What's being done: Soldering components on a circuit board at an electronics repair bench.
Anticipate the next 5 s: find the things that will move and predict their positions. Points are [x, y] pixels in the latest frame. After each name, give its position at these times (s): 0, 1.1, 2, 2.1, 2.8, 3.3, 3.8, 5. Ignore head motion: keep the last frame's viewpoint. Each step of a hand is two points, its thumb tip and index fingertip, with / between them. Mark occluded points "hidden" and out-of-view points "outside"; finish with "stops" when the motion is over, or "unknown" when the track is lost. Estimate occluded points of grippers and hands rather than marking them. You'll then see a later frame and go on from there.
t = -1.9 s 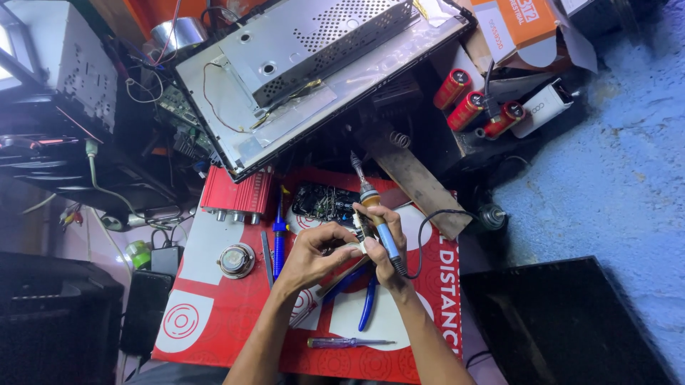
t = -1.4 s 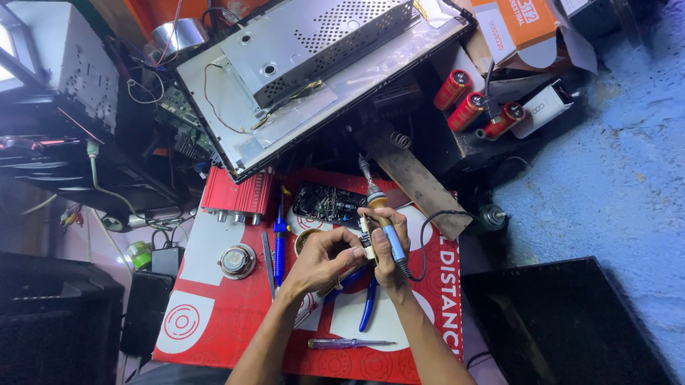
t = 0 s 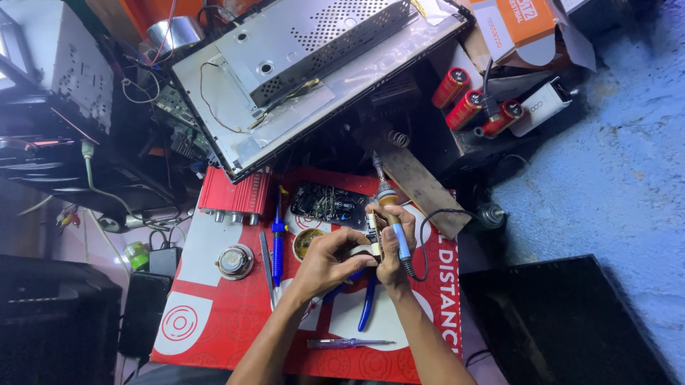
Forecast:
left hand: [372, 260]/[368, 245] [372, 246]/[374, 258] [368, 247]/[371, 257] [366, 248]/[368, 260] [371, 247]/[376, 256] [367, 251]/[369, 262] [372, 246]/[376, 255] [368, 244]/[368, 241]
right hand: [388, 227]/[387, 209] [387, 229]/[391, 210] [385, 227]/[384, 208] [385, 229]/[379, 210] [385, 231]/[391, 210] [377, 236]/[379, 213] [384, 232]/[389, 208] [395, 225]/[382, 205]

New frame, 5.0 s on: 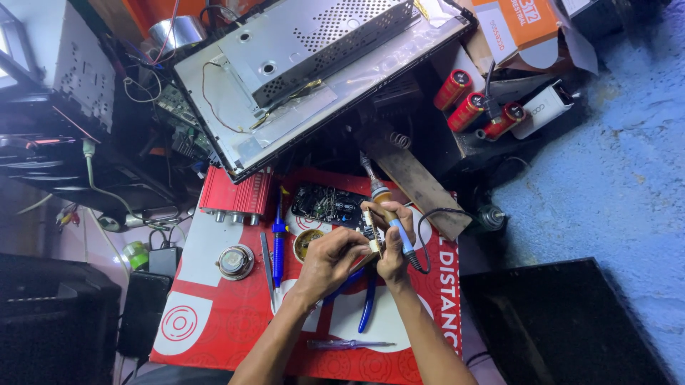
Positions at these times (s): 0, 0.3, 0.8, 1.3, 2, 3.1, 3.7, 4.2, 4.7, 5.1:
soldering iron with blue and orange handle: [389, 210] [391, 209] [386, 205] [379, 197] [377, 203] [382, 203] [387, 204] [384, 205] stops
small green circuit board: [370, 231] [372, 230] [368, 226] [363, 218] [360, 221] [362, 220] [368, 222] [365, 223] stops
grey ribbon cable with white connectors: hidden hidden hidden hidden hidden [333, 225] [312, 221] [322, 226] [324, 223] [287, 203]
left hand: [369, 246]/[369, 243] [371, 251]/[371, 242] [369, 246]/[369, 235] [360, 238]/[359, 225] [357, 242]/[354, 225] [327, 222]/[332, 217] [315, 209]/[306, 197] [329, 232]/[317, 225] [334, 227]/[325, 230] [299, 209]/[301, 205]
right hand: [396, 227]/[383, 206] [396, 226]/[385, 204] [390, 221]/[379, 199] [385, 213]/[375, 191] [382, 218]/[371, 195] [388, 219]/[380, 196] [392, 220]/[383, 199] [387, 221]/[379, 199] stops

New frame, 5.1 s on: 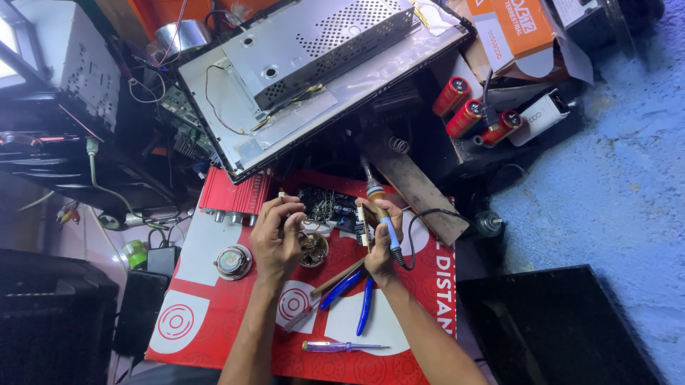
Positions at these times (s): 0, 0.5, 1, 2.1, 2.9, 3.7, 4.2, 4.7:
grey ribbon cable with white connectors: [287, 205] hidden hidden [277, 223] stops
left hand: [299, 210]/[302, 207] [311, 212]/[296, 217] [323, 225]/[307, 230] [353, 247]/[340, 220] [365, 252]/[352, 223] [349, 237]/[344, 203] [358, 239]/[342, 213] [355, 238]/[340, 230]
right hand: [385, 224]/[376, 202] [383, 225]/[375, 202] [383, 224]/[376, 202] [388, 228]/[378, 205] [388, 239]/[378, 210] [385, 244]/[381, 213] [370, 230]/[379, 211] [376, 229]/[381, 214]

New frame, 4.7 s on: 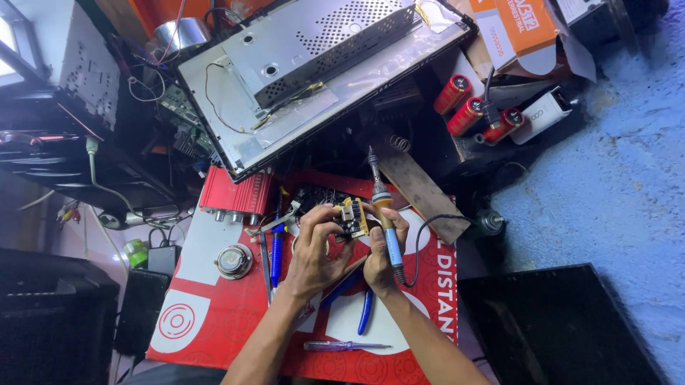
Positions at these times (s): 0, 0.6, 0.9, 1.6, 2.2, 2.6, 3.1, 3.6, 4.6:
small green circuit board: [352, 219] [351, 219] [349, 219] [337, 214] [338, 220] [340, 220] [343, 222] [342, 220] [334, 223]
left hand: [356, 237]/[341, 229] [351, 234]/[346, 217] [360, 237]/[344, 217] [342, 231]/[327, 214] [325, 224]/[322, 217] [325, 221]/[319, 213] [322, 217]/[322, 207] [348, 242]/[330, 202] [318, 221]/[326, 197]
right hand: [377, 227]/[382, 213] [375, 231]/[382, 214] [373, 231]/[383, 214] [345, 239]/[373, 214] [332, 243]/[371, 216] [336, 243]/[374, 216] [335, 242]/[373, 216] [336, 243]/[376, 217] [340, 244]/[375, 218]

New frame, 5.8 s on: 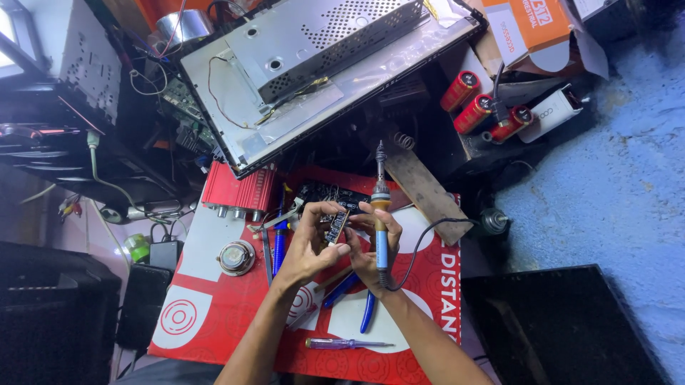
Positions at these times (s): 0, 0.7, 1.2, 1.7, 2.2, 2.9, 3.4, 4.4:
soldering iron with blue and orange handle: [380, 214] [382, 215] [388, 218] [439, 220] [420, 223] [398, 232] [404, 227] [400, 236]
small green circuit board: [337, 227] [337, 228] [323, 231] [328, 231] [330, 229] [326, 234] [332, 227] [309, 235]
left hand: [346, 247]/[332, 211] [349, 248]/[335, 215] [304, 222]/[322, 203] [317, 229]/[329, 207] [318, 222]/[330, 203] [310, 223]/[327, 207] [343, 243]/[328, 207] [286, 204]/[312, 206]
right hand: [346, 228]/[377, 212] [347, 230]/[378, 213] [374, 232]/[381, 218] [402, 222]/[418, 221] [391, 225]/[404, 221] [405, 242]/[403, 224] [407, 235]/[407, 218] [406, 238]/[401, 228]

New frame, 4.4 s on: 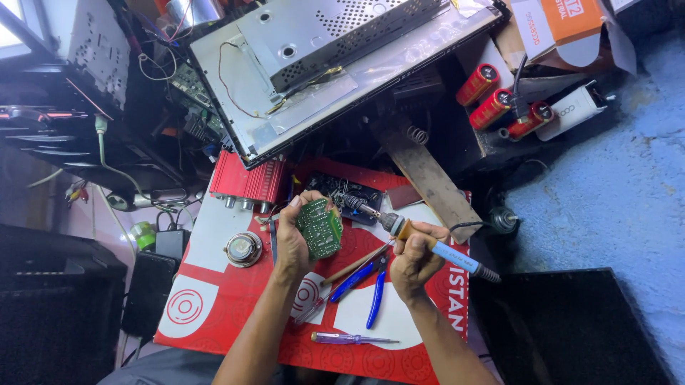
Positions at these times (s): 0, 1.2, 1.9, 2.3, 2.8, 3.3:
soldering iron with blue and orange handle: [412, 232] [397, 236] [380, 252] [366, 261] stops
left hand: [296, 196]/[322, 199] [302, 201]/[319, 197] [288, 206]/[307, 197] stops
right hand: [419, 235]/[414, 224] [399, 236]/[395, 228] [367, 253]/[378, 250] [348, 262]/[362, 261] [352, 261]/[362, 259] [356, 259]/[365, 257]

